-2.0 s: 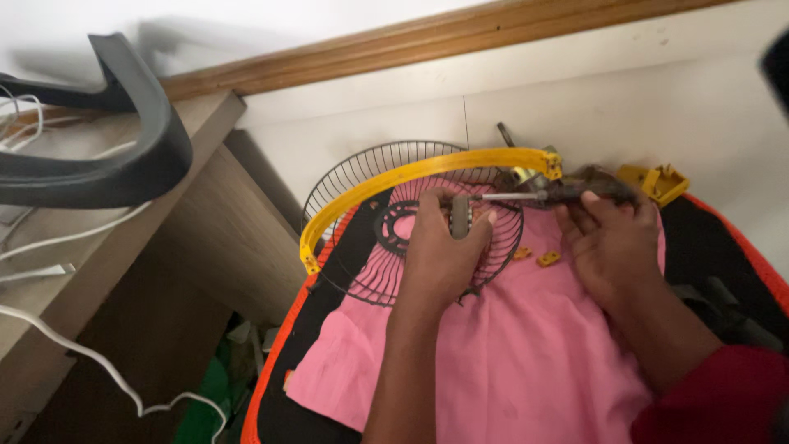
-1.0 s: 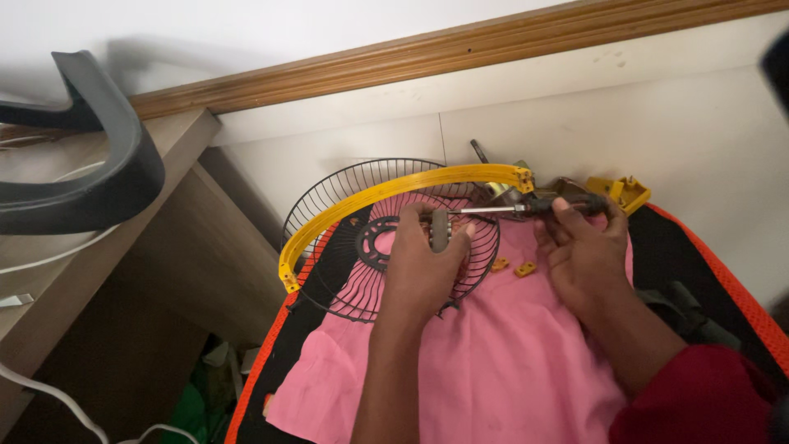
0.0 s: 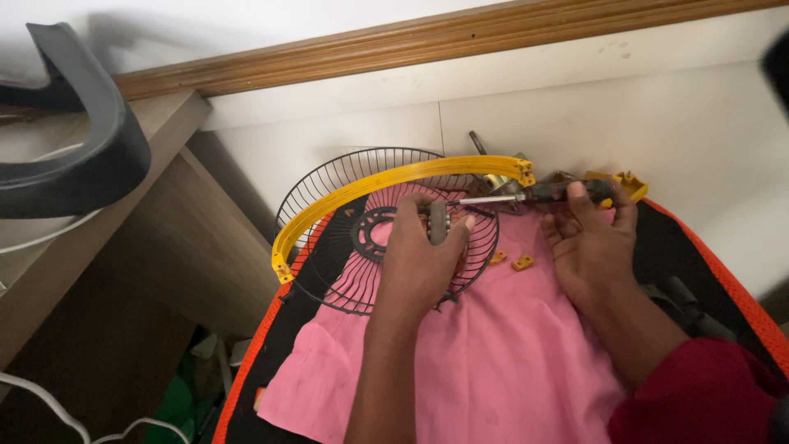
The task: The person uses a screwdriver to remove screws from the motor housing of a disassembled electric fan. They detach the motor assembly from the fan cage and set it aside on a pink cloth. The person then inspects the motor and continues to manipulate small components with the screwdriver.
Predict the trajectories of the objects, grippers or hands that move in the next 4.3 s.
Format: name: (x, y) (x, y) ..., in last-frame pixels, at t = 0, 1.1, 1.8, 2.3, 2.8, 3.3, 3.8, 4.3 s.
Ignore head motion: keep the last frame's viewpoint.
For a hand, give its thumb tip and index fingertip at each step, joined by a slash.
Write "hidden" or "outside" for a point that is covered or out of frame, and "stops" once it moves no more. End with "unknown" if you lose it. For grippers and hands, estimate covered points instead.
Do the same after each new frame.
black-handled screwdriver: (538, 195) (579, 201) (570, 314) (570, 314) (570, 314) hidden hidden hidden
small yellow plastic clip: (497, 258) (497, 258) (497, 258) (496, 256) (485, 237) (470, 210) (469, 201) (455, 212)
left hand: (471, 220)/(431, 200) (475, 220)/(437, 203) (474, 219)/(437, 199) (474, 220)/(432, 198) (474, 220)/(426, 197) (475, 218)/(426, 191) (472, 219)/(446, 196) (468, 214)/(457, 198)
right hand: (576, 194)/(609, 179) (611, 184)/(614, 184) (527, 223)/(525, 218) (502, 252)/(502, 241) (501, 197)/(486, 198) (484, 206)/(469, 207) (483, 212)/(480, 189) (471, 227)/(474, 194)

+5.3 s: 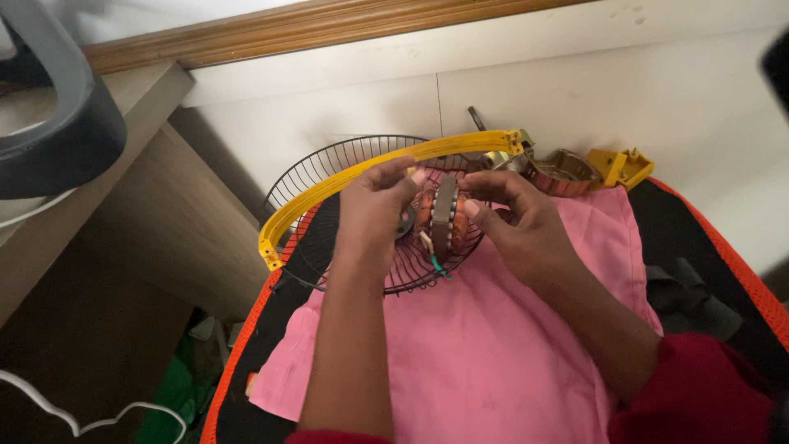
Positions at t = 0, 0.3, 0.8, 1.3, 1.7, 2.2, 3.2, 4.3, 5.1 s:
small yellow plastic clip: (412, 171) (423, 174) (431, 173) (430, 168) (433, 168) (438, 166) hidden (435, 173) (439, 169)
left hand: (419, 174)/(415, 162) (421, 175)/(427, 164) (422, 161)/(425, 160) (429, 170)/(432, 152) (435, 172)/(438, 157) (441, 171)/(439, 155) (408, 158)/(412, 160) (426, 165)/(433, 157) (433, 167)/(435, 149)
right hand: (468, 209)/(468, 186) (468, 208)/(471, 177) (467, 207)/(476, 168) stops

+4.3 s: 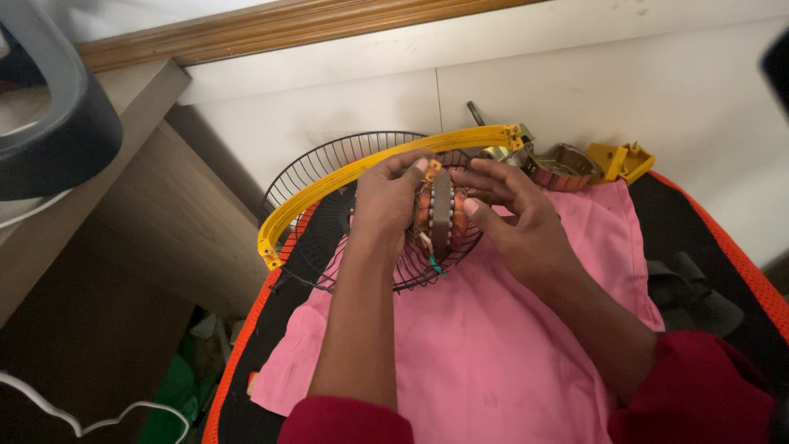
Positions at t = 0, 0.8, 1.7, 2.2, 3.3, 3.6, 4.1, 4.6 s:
right hand: (468, 206)/(473, 165) (468, 205)/(473, 163) (469, 205)/(472, 164) (468, 206)/(473, 165) (472, 206)/(477, 162) (470, 208)/(477, 162) (469, 209)/(476, 162) (501, 193)/(498, 163)

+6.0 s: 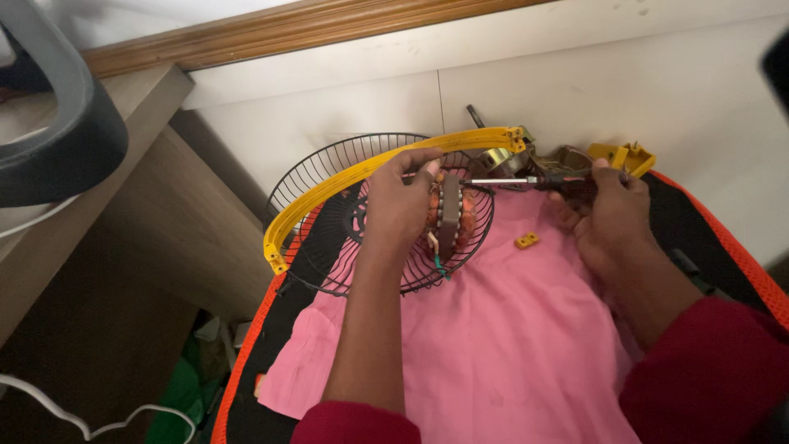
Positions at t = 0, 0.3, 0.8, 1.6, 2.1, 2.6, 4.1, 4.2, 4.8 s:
black-handled screwdriver: (549, 183) (547, 180) (552, 182) (545, 179) (548, 169) (552, 171) (550, 169) (550, 166) (551, 174)
right hand: (604, 162)/(587, 163) (602, 161)/(588, 164) (606, 163)/(589, 165) (600, 165)/(590, 162) (602, 155)/(619, 148) (585, 161)/(627, 151) (595, 162)/(611, 149) (584, 165)/(613, 144) (578, 170)/(622, 153)

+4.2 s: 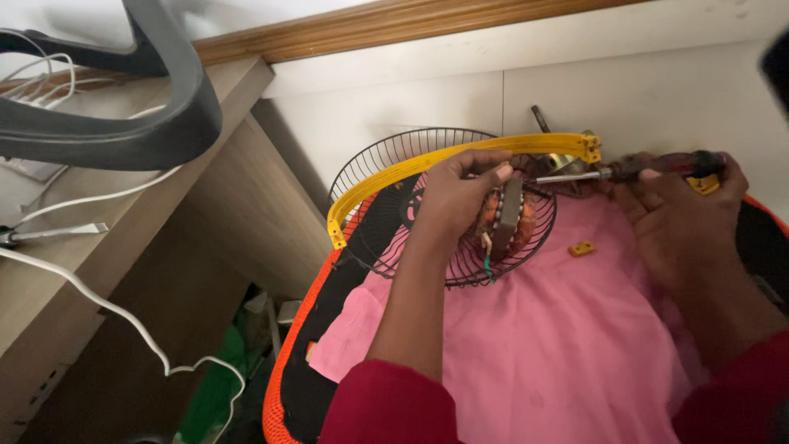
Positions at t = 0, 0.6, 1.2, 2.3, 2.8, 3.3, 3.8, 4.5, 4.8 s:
black-handled screwdriver: (626, 170) (626, 180) (624, 181) (624, 186) (625, 182) (624, 180) (626, 182) (612, 178) (615, 179)
right hand: (662, 173)/(697, 153) (654, 178)/(707, 164) (648, 181)/(697, 166) (650, 182)/(655, 170) (649, 185)/(689, 168) (656, 182)/(688, 165) (650, 186)/(703, 172) (629, 184)/(679, 162) (631, 185)/(670, 165)

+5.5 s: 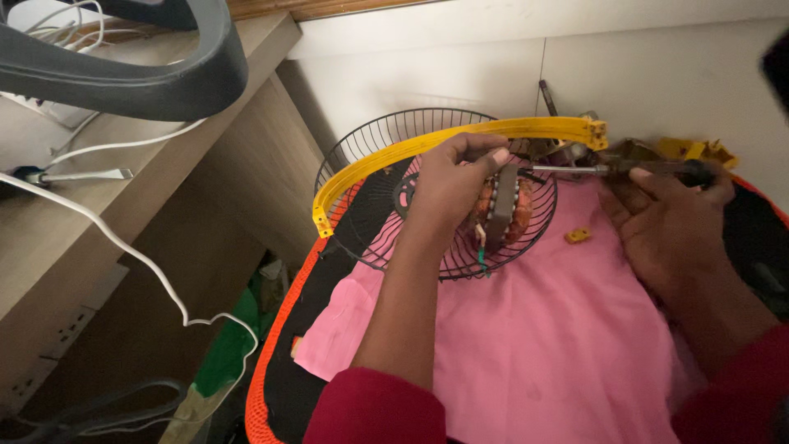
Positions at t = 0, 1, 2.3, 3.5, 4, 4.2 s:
right hand: (633, 169)/(658, 148) (664, 168)/(646, 159) (637, 177)/(673, 162) (654, 172)/(659, 165) (643, 174)/(681, 158) (649, 174)/(654, 161)

